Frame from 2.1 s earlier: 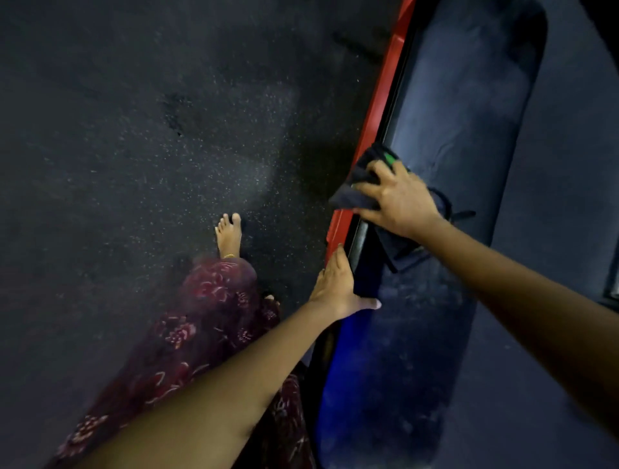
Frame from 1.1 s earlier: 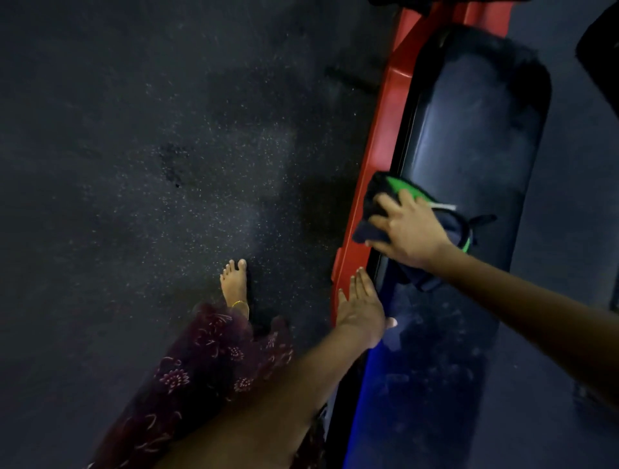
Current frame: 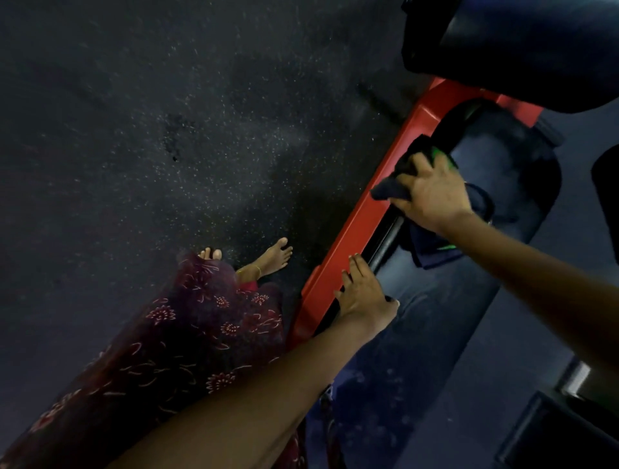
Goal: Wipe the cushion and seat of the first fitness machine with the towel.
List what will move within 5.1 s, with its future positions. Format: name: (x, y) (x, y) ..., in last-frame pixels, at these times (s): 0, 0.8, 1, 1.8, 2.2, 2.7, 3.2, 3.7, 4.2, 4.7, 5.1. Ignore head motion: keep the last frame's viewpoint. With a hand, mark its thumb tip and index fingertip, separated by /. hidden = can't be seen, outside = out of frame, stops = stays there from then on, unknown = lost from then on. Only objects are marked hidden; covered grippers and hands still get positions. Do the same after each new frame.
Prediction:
dark grey and green towel: (430, 201) (466, 161) (439, 186) (383, 278) (370, 302) (358, 324) (310, 403) outside outside outside outside
left hand: (397, 301)/(354, 251) (428, 253)/(387, 201) (417, 259)/(385, 204) (354, 374)/(326, 306) (335, 399)/(308, 333) (320, 436)/(289, 368) outside/(257, 420) outside outside outside outside
right hand: (393, 194)/(403, 173) (428, 130)/(439, 111) (407, 194)/(412, 170) (350, 289)/(361, 267) (338, 311)/(348, 291) (323, 317)/(337, 296) (268, 399)/(286, 382) outside/(245, 452) outside/(234, 462) outside outside

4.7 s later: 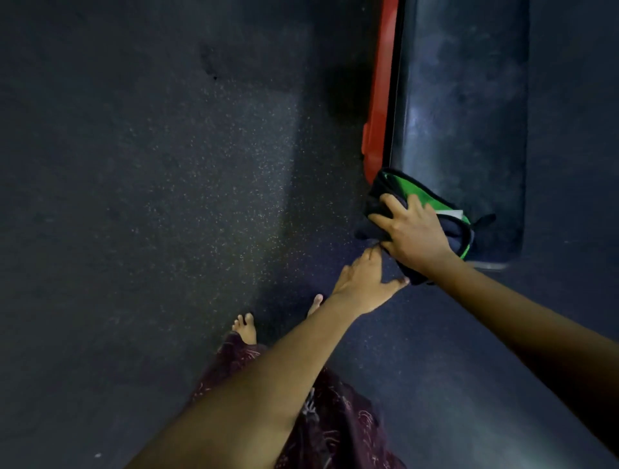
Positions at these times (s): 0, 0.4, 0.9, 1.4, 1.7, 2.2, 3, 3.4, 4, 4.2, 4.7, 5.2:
dark grey and green towel: (418, 220) (423, 239) (449, 264) (433, 266) (426, 266) (436, 267) (493, 269) (508, 258) (518, 247) (511, 202) (515, 195) (527, 205)
left hand: (406, 275)/(380, 244) (360, 250)/(358, 199) (374, 247)/(404, 207) (373, 242)/(414, 215) (374, 242)/(414, 214) (411, 231)/(429, 211) (512, 191)/(508, 156) (505, 191)/(500, 158) (514, 194)/(498, 162) (509, 191)/(496, 162) (525, 160)/(495, 145) (504, 105)/(490, 79)
right hand: (388, 252)/(382, 223) (394, 271)/(384, 236) (436, 275)/(427, 246) (429, 250)/(451, 261) (421, 251)/(443, 261) (430, 256)/(453, 259) (501, 259)/(523, 251) (516, 242)/(528, 229) (518, 228)/(530, 209) (518, 177)/(531, 157) (514, 180)/(528, 154) (527, 175)/(540, 161)

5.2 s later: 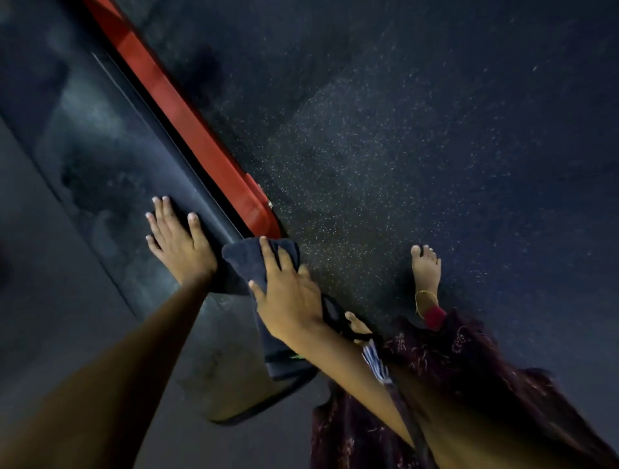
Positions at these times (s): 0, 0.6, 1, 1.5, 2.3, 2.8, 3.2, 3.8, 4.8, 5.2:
dark grey and green towel: (279, 302) (262, 300) (260, 304) (244, 265) (203, 192) (189, 156) (141, 97) (99, 47) (93, 43) (100, 38)
left hand: (189, 215)/(162, 200) (189, 215)/(163, 203) (190, 213)/(165, 202) (187, 212)/(164, 200) (208, 223)/(168, 204) (140, 178)/(140, 180) (111, 118)/(102, 127) (116, 111)/(108, 131) (129, 115)/(123, 145) (15, 18)/(23, 35)
right hand: (251, 275)/(266, 230) (245, 255)/(273, 240) (244, 252)/(275, 241) (223, 226)/(247, 213) (183, 191)/(191, 155) (182, 164)/(169, 135) (151, 108)/(121, 82) (108, 103)/(98, 66) (91, 63)/(59, 35) (91, 51)/(68, 32)

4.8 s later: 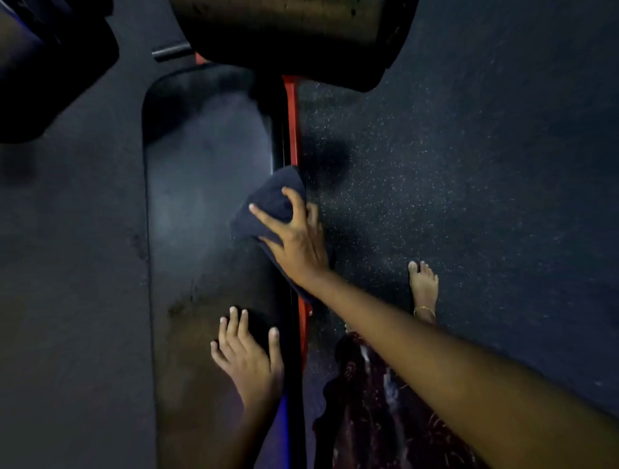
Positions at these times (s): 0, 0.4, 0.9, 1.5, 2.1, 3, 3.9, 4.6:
dark grey and green towel: (277, 220) (288, 226) (282, 196) (286, 145) (249, 187) outside outside outside
left hand: (269, 320)/(241, 312) (225, 173)/(218, 165) (224, 160)/(221, 148) (232, 161)/(224, 148) (228, 162)/(237, 153) (168, 14)/outside outside outside
right hand: (263, 233)/(253, 202) (271, 232)/(263, 204) (271, 193)/(265, 158) (274, 118)/(282, 101) (199, 129)/(225, 113) outside outside outside

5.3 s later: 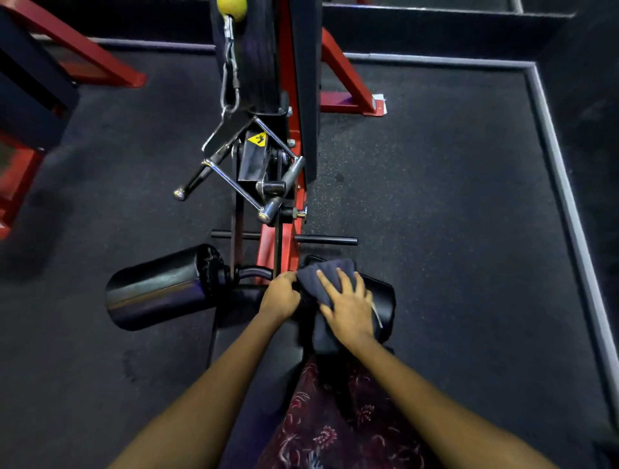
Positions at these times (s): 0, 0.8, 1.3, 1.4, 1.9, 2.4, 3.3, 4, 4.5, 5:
dark grey and green towel: (335, 302) (375, 312) (378, 311) (367, 302) (370, 305) (389, 322) (337, 310) (372, 322) (374, 321) (353, 317)
left hand: (287, 295)/(298, 281) (305, 297)/(294, 293) (307, 300)/(309, 254) (306, 301)/(309, 254) (300, 318)/(303, 275) (314, 304)/(300, 264) (291, 306)/(294, 287) (298, 318)/(294, 285) (314, 292)/(299, 264) (312, 324)/(294, 293)
right hand: (321, 302)/(322, 268) (362, 285)/(371, 264) (365, 288)/(371, 264) (351, 278)/(357, 257) (355, 279)/(365, 258) (377, 295)/(385, 270) (331, 304)/(329, 270) (366, 317)/(368, 284) (364, 314)/(365, 281) (345, 317)/(345, 280)

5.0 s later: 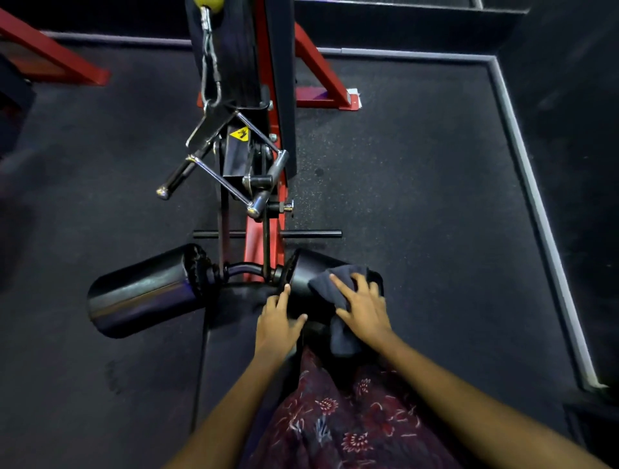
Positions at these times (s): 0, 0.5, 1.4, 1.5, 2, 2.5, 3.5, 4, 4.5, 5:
dark grey and green towel: (345, 305) (346, 300) (343, 292) (316, 291) (355, 298) (376, 307) (318, 292) (365, 301) (362, 307) (312, 288)
left hand: (305, 315)/(286, 286) (303, 284)/(293, 254) (276, 313)/(287, 286) (272, 309)/(284, 288) (293, 285)/(288, 265) (300, 275)/(297, 249) (282, 306)/(281, 285) (302, 285)/(295, 256) (287, 301)/(286, 270) (278, 284)/(285, 264)
right hand: (337, 305)/(335, 270) (336, 297)/(337, 265) (327, 271)/(340, 248) (301, 276)/(313, 247) (350, 266)/(361, 255) (367, 284)/(371, 260) (305, 274)/(314, 247) (352, 278)/(360, 259) (352, 302)/(358, 269) (298, 279)/(306, 248)

